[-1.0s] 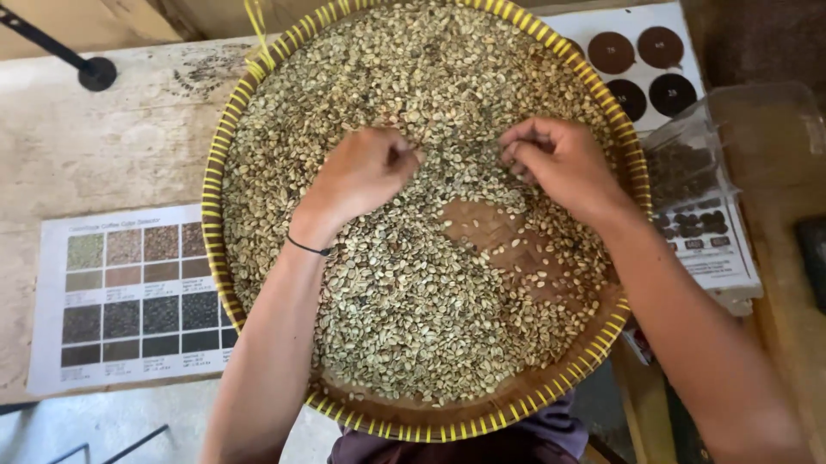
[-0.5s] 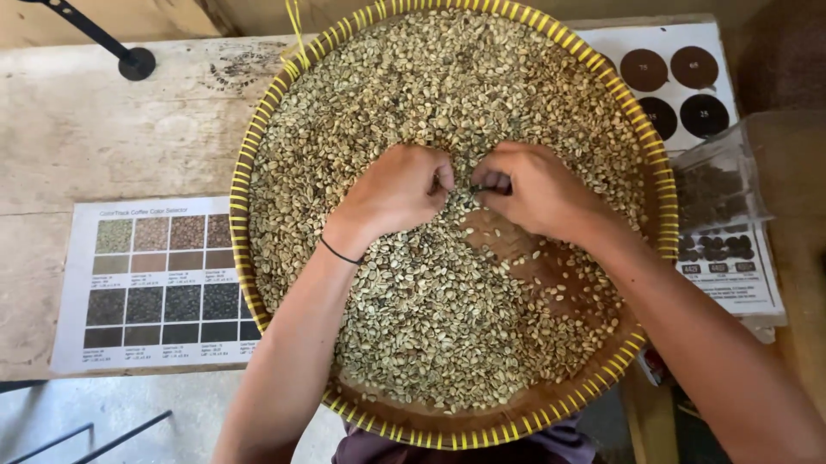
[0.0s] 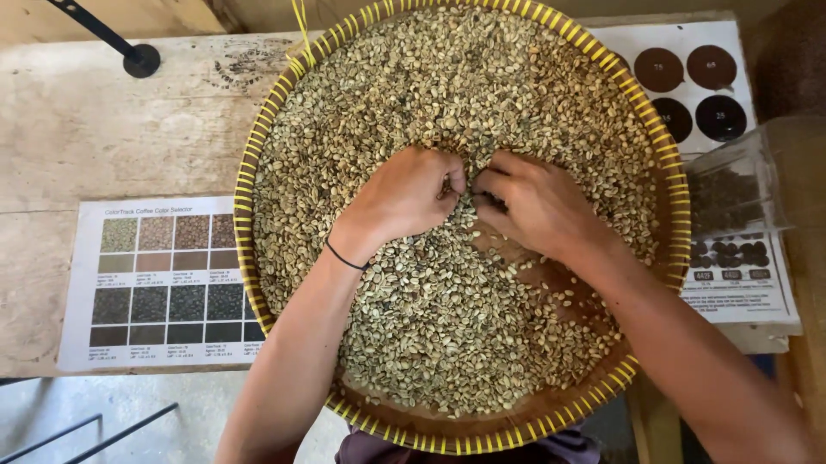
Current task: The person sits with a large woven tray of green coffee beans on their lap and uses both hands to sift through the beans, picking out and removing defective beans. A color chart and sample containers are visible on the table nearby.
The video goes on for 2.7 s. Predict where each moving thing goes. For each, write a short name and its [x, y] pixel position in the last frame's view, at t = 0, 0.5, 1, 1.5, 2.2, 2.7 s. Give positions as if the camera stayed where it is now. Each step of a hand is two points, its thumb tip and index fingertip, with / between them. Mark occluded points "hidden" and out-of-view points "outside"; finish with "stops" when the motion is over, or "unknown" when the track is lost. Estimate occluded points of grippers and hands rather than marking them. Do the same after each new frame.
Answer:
left hand: [454, 200]/[460, 191] [457, 212]/[465, 204] [467, 214]/[472, 203] [458, 163]/[462, 170] [447, 170]/[458, 186] [429, 219]/[427, 223]
right hand: [480, 212]/[484, 196] [515, 187]/[496, 199] [514, 194]/[492, 207] [494, 204]/[489, 208] [477, 214]/[469, 210] [512, 172]/[502, 186]

